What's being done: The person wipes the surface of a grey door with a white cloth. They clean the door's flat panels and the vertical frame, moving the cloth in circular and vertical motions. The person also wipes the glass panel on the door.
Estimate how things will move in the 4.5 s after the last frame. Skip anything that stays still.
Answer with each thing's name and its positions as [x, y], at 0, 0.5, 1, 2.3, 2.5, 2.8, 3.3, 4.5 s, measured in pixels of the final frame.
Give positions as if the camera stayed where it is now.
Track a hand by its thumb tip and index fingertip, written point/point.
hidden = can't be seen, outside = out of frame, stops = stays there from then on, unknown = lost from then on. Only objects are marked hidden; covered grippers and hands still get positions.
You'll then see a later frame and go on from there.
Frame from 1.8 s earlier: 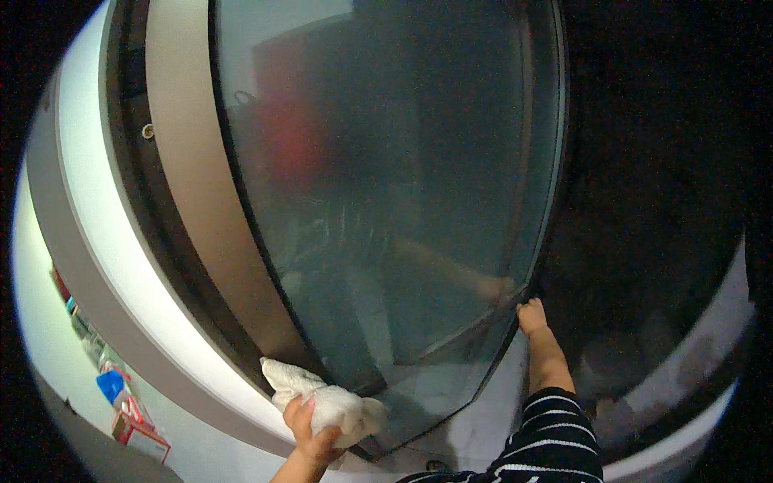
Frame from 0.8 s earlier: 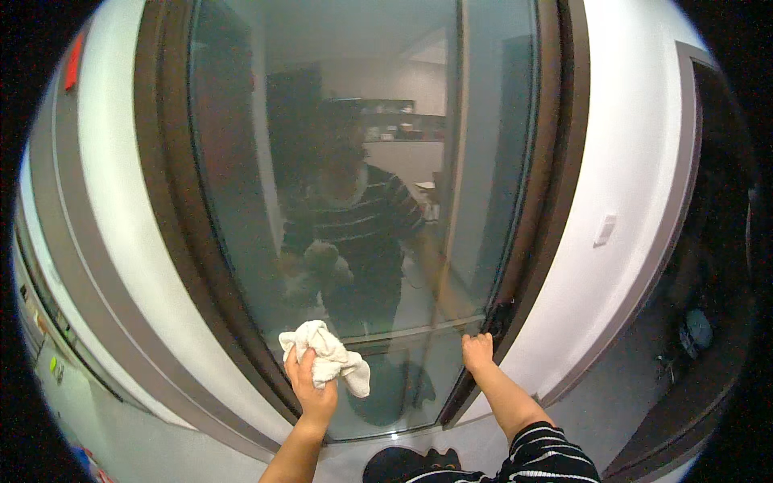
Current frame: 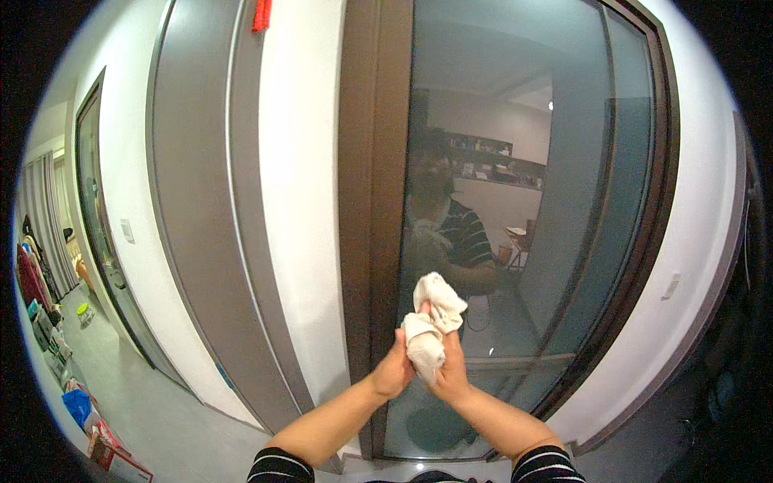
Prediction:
white cloth: [431, 324] [221, 215] [259, 12] outside outside outside [165, 97] [193, 297]
left hand: [397, 330]/[426, 316] [249, 252]/[202, 224] [269, 285]/[225, 241] [214, 247]/[186, 207] [214, 249]/[187, 207] [209, 250]/[185, 209] [215, 262]/[190, 227] [178, 335]/[187, 308]
right hand: [419, 353]/[424, 316] [254, 225]/[234, 202] [242, 43]/[252, 23] outside outside outside [166, 118]/[153, 102] [198, 326]/[185, 316]

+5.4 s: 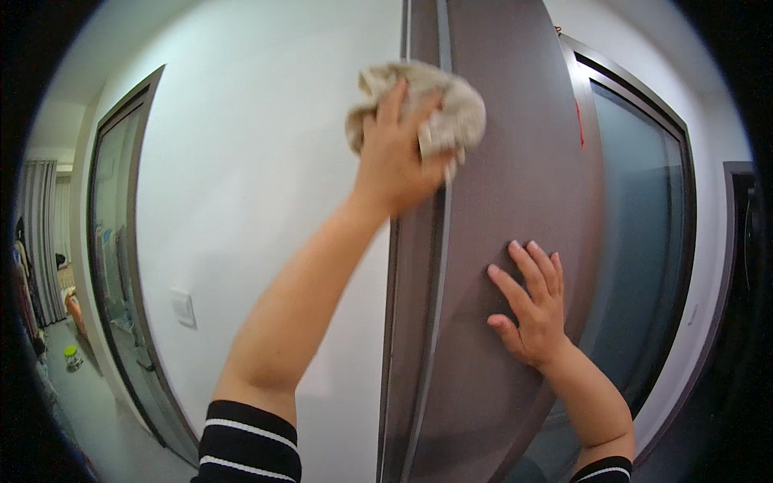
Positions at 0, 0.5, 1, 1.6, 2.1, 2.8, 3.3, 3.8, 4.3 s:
white cloth: [420, 111] outside [425, 108] [391, 327] [467, 30] [523, 27] [543, 206] [544, 380] [588, 290]
left hand: [445, 154]/[438, 96] outside [429, 141]/[431, 115] [418, 374]/[406, 335] [499, 70]/[483, 30] [562, 48]/[551, 29] [544, 260]/[561, 215] [535, 414]/[508, 347] [562, 287]/[556, 237]
right hand: [487, 318]/[495, 271] [479, 341]/[484, 284] [486, 330]/[496, 275] [526, 320]/[532, 273] [520, 351]/[523, 301] [522, 363]/[526, 310] [545, 383]/[560, 354] [543, 437]/[579, 376] [564, 319]/[605, 283]

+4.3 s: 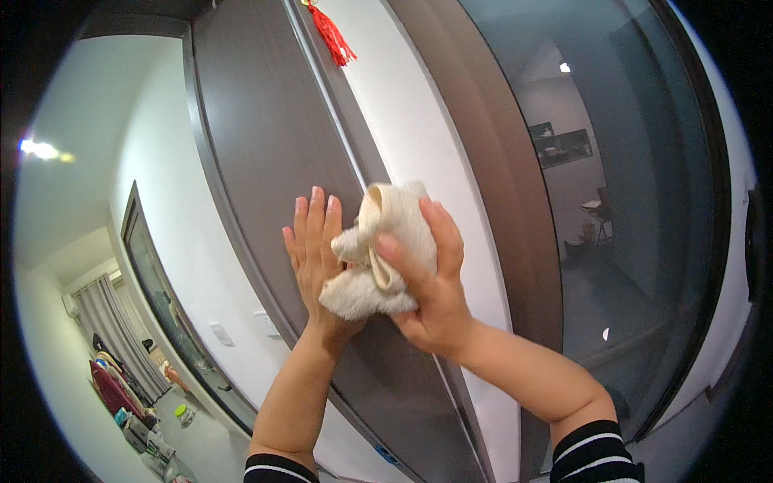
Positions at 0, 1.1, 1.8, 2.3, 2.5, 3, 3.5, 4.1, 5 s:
white cloth: [380, 251] outside [329, 23] [446, 330] [441, 238] [330, 141] [310, 132] [240, 185] [201, 100]
left hand: [367, 251]/[330, 201] [399, 279]/[348, 220] [401, 265]/[354, 205] unknown
right hand: [376, 289]/[366, 243] outside [342, 30]/[333, 5] [467, 346]/[442, 310] [450, 239]/[444, 196] [356, 168]/[344, 113] [336, 143]/[312, 113] [243, 226]/[227, 223] [200, 87]/[194, 71]

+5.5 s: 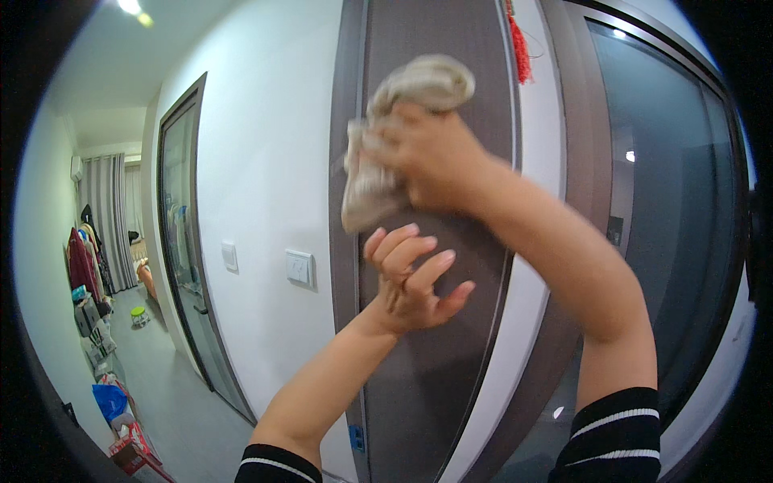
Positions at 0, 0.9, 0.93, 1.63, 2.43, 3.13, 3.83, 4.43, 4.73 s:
white cloth: [396, 130] [475, 177] [472, 213] [487, 101] [497, 299] [527, 245] [484, 409] [418, 442] [467, 337]
left hand: [470, 284]/[450, 256] [415, 259]/[390, 209] [412, 258]/[389, 209] [416, 261]/[391, 211] [475, 293]/[455, 240] [455, 347]/[452, 306] [407, 412]/[415, 393] [362, 432]/[356, 414] [345, 432]/[337, 413]
right hand: [404, 170]/[364, 149] [452, 220]/[438, 181] [449, 256]/[438, 223] [498, 134]/[523, 87] [486, 327]/[515, 273] [513, 260]/[553, 211] [481, 418]/[468, 409] [441, 451]/[421, 444] [469, 363]/[445, 349]

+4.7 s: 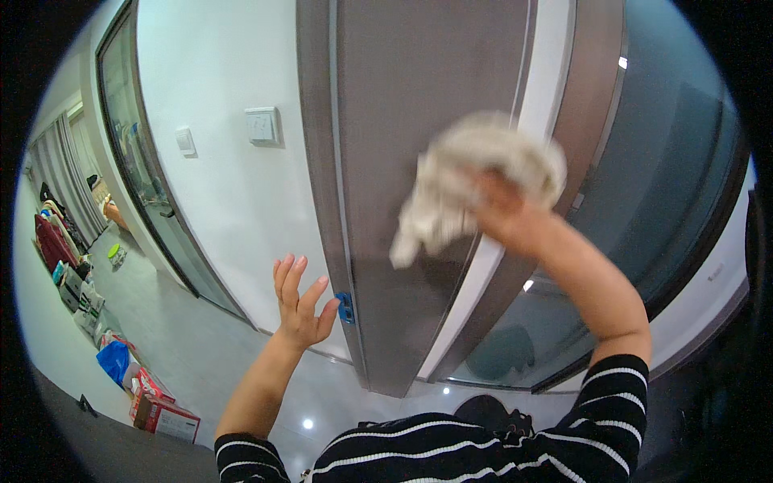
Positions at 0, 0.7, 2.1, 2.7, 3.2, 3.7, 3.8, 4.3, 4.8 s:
white cloth: [473, 175] [364, 258] [324, 47] [287, 12] outside [304, 219] [284, 84] [332, 306] [380, 237]
left hand: [339, 299]/[328, 277] [346, 234]/[344, 168] [323, 34]/[323, 16] [266, 20]/[270, 4] outside [301, 202]/[291, 192] [283, 87]/[271, 66] [333, 287]/[336, 283] [426, 261]/[424, 257]
right hand: [474, 207]/[450, 186] [398, 226]/[358, 200] [447, 30]/outside [448, 36]/[463, 0] [441, 37]/[463, 6] [455, 38]/outside [448, 36]/outside [452, 36]/outside [457, 26]/outside

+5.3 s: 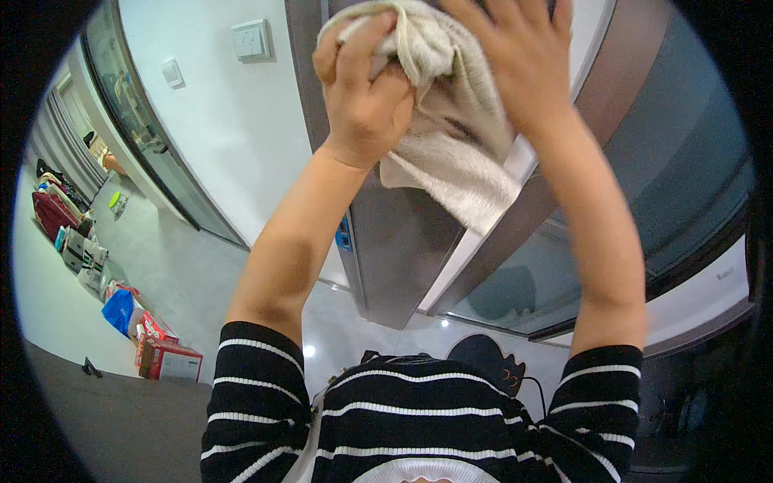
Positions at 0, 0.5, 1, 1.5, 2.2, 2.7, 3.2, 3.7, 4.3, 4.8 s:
white cloth: [435, 103] [417, 182] [325, 194] [403, 15] [496, 126] [461, 244] [498, 181] [459, 228] [576, 152] [463, 249]
left hand: [410, 87]/[401, 87] [406, 199]/[404, 172] [329, 196]/[318, 179] [396, 74]/[365, 36] [468, 175]/[475, 109] [446, 259]/[461, 208] [487, 208]/[492, 149] [465, 198]/[478, 162] [429, 198]/[453, 172] [462, 216]/[480, 187]
right hand: [449, 27]/outside [379, 282]/[359, 276] [353, 213]/[335, 191] [476, 11]/outside [465, 162]/[468, 121] [439, 267]/[460, 243] [474, 198]/[502, 167] [432, 250]/[454, 229] [547, 138]/[568, 133] [459, 244]/[463, 245]

